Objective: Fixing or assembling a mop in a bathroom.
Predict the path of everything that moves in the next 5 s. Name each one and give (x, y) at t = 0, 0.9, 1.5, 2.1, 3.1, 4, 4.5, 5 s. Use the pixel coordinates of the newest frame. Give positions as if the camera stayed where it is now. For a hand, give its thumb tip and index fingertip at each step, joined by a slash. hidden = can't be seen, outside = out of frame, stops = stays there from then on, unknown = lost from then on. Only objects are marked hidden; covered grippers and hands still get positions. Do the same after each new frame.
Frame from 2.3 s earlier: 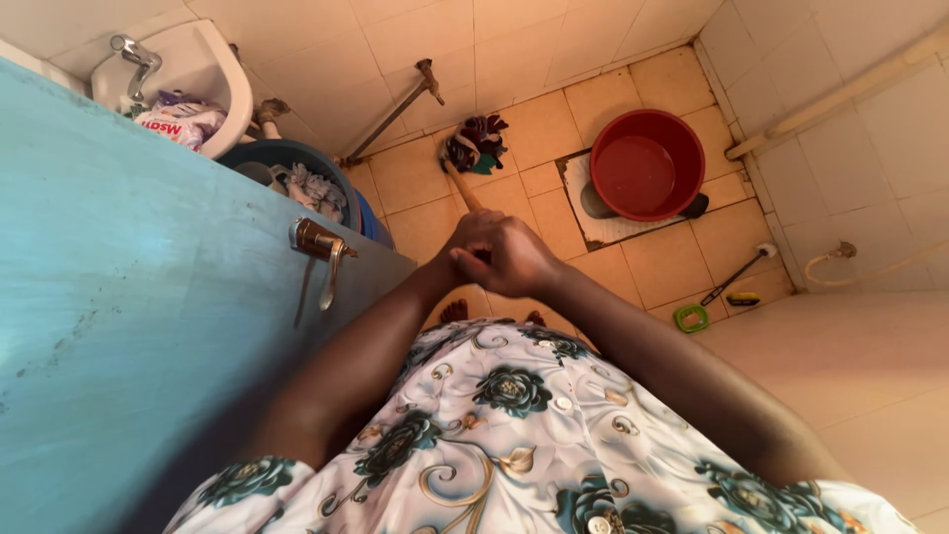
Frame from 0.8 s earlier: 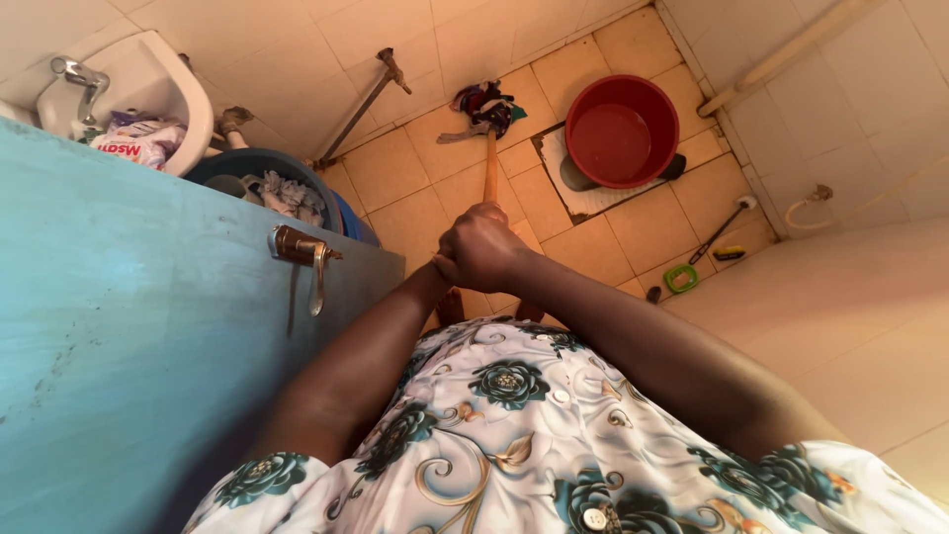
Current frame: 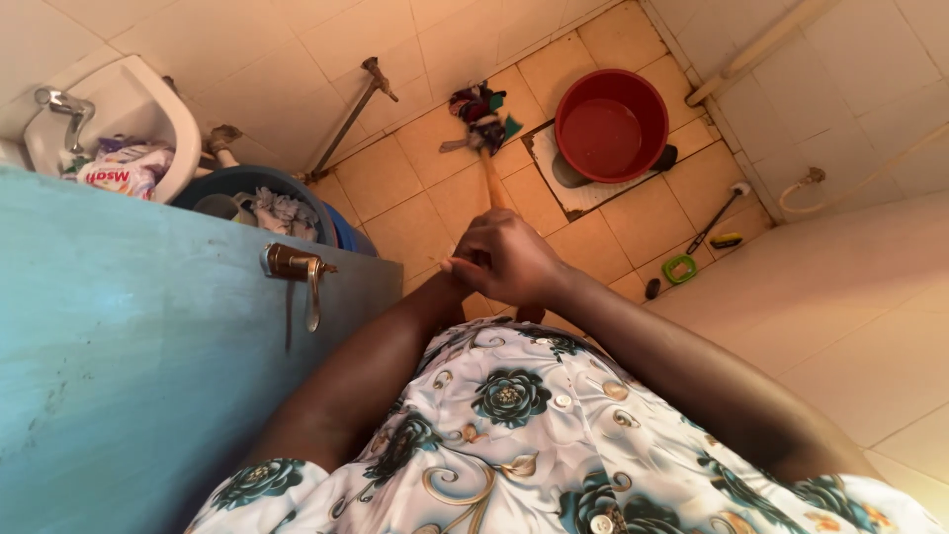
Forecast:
wooden-handled rag mop: (488, 156) (479, 153) (476, 155) (473, 149) (480, 147) (482, 106) (454, 76) (474, 65)
left hand: (508, 261)/(511, 250) (510, 246)/(508, 239) (503, 247)/(508, 228) (503, 240)/(502, 233) (534, 196)/(532, 189) (551, 134)/(544, 127) (531, 113)/(527, 107) (536, 103)/(528, 102)
right hand: (452, 267)/(468, 268) (461, 269)/(476, 272) (457, 262)/(474, 266) (458, 242)/(478, 252) (489, 172)/(496, 174) (533, 53)/(541, 81) outside/(542, 15) outside

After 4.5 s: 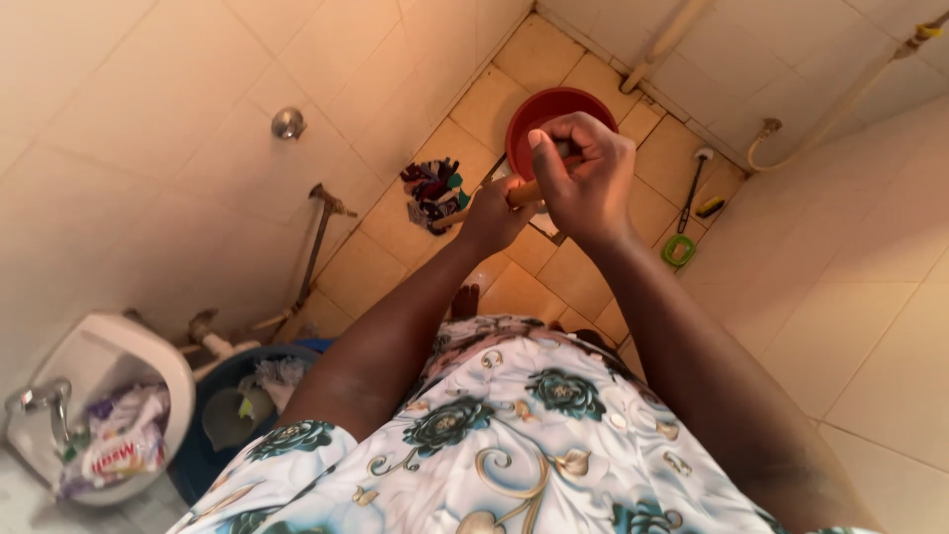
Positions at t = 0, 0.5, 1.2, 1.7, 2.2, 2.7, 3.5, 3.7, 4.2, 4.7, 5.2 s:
wooden-handled rag mop: (469, 205) (482, 190) (538, 195) (539, 110) (474, 182) (475, 187) (454, 169) (443, 160) (431, 157) (450, 159) (445, 175)
left hand: (536, 203)/(530, 200) (536, 194)/(527, 194) (582, 193)/(564, 199) (585, 120)/(550, 125) (524, 200)/(515, 197) (530, 199)/(520, 197) (484, 176)/(474, 183) (465, 170)/(453, 180) (469, 167)/(458, 165) (488, 165)/(473, 169) (481, 181)/(466, 182)
right hand: (539, 135)/(545, 145) (541, 135)/(554, 128) (671, 106)/(678, 112) (573, 181)/(579, 166) (551, 202)/(543, 195) (573, 181)/(558, 180) (549, 168)/(557, 136) (694, 198)/(679, 172) (612, 137)/(609, 114) (656, 132)/(663, 116) (522, 159)/(542, 125)

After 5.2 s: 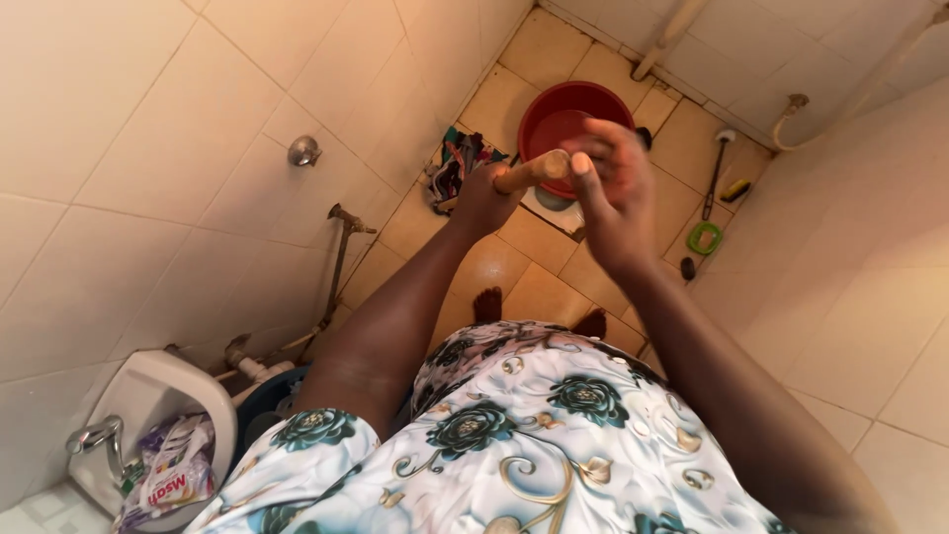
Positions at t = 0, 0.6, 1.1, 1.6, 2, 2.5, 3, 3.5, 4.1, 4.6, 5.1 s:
wooden-handled rag mop: (486, 179) (500, 183) (493, 202) (485, 210) (474, 217) (489, 209) (483, 216) (484, 217) (471, 209) (468, 246) (464, 244)
left hand: (523, 184)/(507, 186) (548, 186)/(538, 191) (543, 214)/(539, 214) (556, 220)/(546, 220) (527, 239)/(518, 240) (556, 223)/(543, 224) (554, 230)/(546, 233) (549, 227)/(542, 231) (550, 238)/(539, 239) (553, 258)/(546, 258) (549, 243)/(541, 243)
right hand: (578, 160)/(595, 125) (552, 127)/(560, 182) (555, 189)/(554, 189) (533, 222)/(535, 233) (528, 240)/(523, 245) (542, 225)/(540, 231) (543, 223)/(542, 242) (569, 213)/(558, 221) (517, 237)/(507, 246) (598, 237)/(571, 254) (576, 223)/(548, 228)

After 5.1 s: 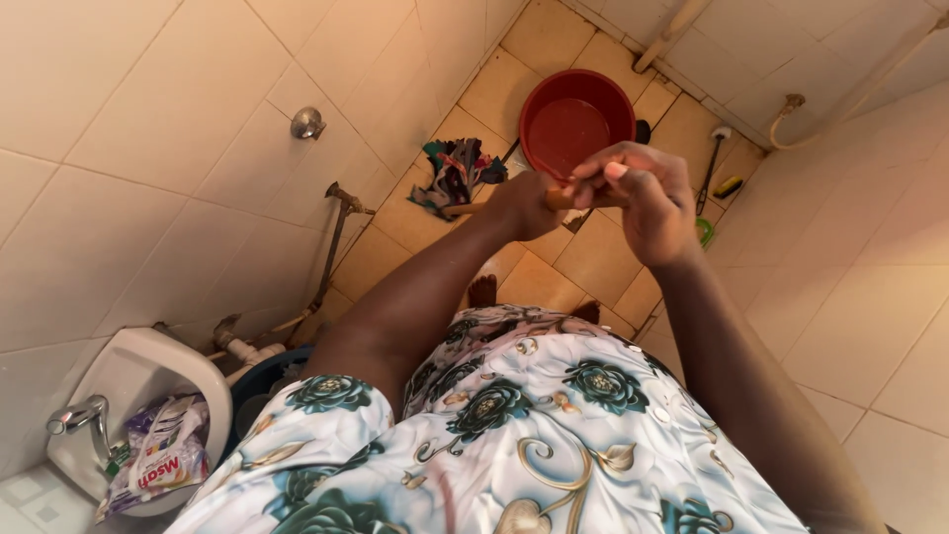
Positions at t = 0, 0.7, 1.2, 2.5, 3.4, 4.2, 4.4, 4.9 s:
wooden-handled rag mop: (489, 200) (495, 176) (506, 123) (484, 181) (490, 188) (510, 174) (514, 172) (535, 169)
left hand: (570, 206)/(561, 208) (572, 179)/(547, 193) (556, 148)/(535, 154) (526, 200)/(523, 202) (551, 200)/(538, 201) (552, 202)/(553, 208) (564, 188)/(559, 187) (572, 191)/(569, 180)
right hand: (616, 168)/(585, 176) (596, 198)/(580, 202) (571, 217)/(551, 207) (588, 183)/(564, 181) (591, 152)/(573, 177) (558, 162)/(558, 188) (561, 164)/(564, 180) (577, 156)/(575, 180)

